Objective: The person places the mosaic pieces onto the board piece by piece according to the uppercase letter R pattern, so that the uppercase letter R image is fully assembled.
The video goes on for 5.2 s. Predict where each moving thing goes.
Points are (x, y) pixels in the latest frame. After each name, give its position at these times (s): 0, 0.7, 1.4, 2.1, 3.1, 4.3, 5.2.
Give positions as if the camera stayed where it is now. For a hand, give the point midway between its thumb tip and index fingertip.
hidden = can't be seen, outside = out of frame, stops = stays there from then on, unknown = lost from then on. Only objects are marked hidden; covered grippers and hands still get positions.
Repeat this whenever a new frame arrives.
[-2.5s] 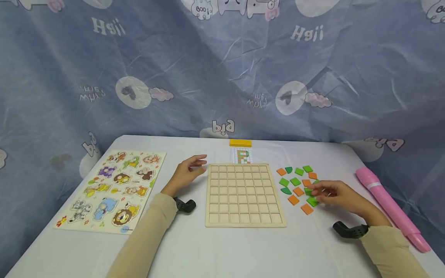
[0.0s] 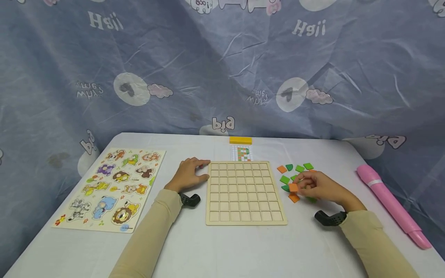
orange square mosaic tile: (293, 188) (274, 176) (265, 173) (254, 171) (236, 170) (232, 173) (232, 173)
right hand: (301, 189) (282, 177) (273, 174) (261, 171) (243, 171) (239, 174) (265, 173)

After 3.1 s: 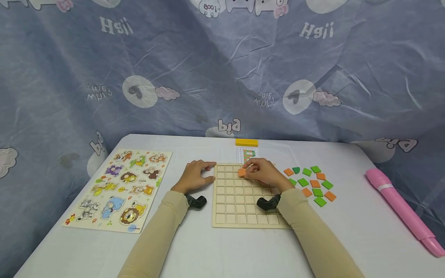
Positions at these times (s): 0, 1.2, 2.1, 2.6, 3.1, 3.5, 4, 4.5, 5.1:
right hand: (249, 173) (245, 176) (271, 175) (302, 180) (323, 186) (329, 196) (330, 201) stops

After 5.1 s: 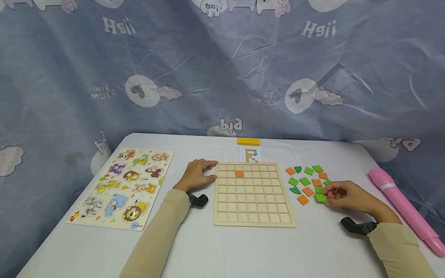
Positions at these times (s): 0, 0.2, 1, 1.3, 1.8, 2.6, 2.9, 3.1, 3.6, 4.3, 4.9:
light green square mosaic tile: (321, 198) (319, 194) (306, 187) (296, 183) (284, 179) (266, 175) (260, 174) (257, 173) (250, 172) stops
right hand: (331, 200) (330, 198) (315, 187) (305, 183) (293, 180) (274, 176) (269, 175) (265, 173) (258, 173) stops

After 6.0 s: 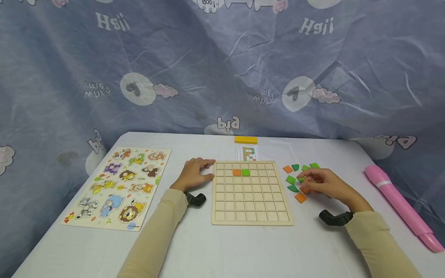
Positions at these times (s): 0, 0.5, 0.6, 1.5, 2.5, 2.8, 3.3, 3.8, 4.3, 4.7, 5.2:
orange square mosaic tile: (300, 198) (300, 198) (300, 198) (300, 199) (299, 192) (294, 188) (282, 178) (273, 173) (265, 172) (260, 170) (254, 171)
right hand: (306, 182) (312, 188) (312, 191) (309, 198) (307, 194) (302, 189) (291, 179) (281, 173) (273, 172) (267, 171) (262, 171)

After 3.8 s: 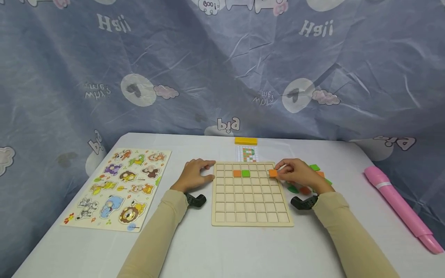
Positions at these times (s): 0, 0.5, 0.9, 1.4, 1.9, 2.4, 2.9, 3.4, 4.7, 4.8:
orange square mosaic tile: (273, 174) (265, 173) (260, 171) (255, 172) stops
right hand: (281, 174) (273, 173) (267, 172) (262, 172) (262, 174) (263, 174) (277, 175) (300, 181) (300, 192) (300, 192)

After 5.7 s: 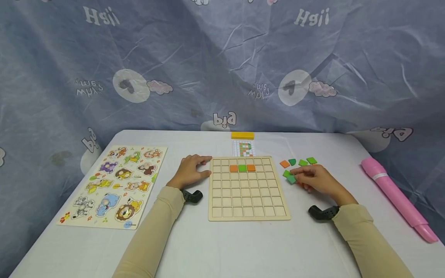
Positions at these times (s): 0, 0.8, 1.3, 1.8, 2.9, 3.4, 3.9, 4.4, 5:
dark green quarter-circle mosaic tile: (291, 179) (289, 175) (281, 172) (269, 165) (259, 167) stops
right hand: (299, 176) (298, 174) (289, 172) (276, 164) (265, 166) (265, 166) (276, 165) (295, 168) (298, 172)

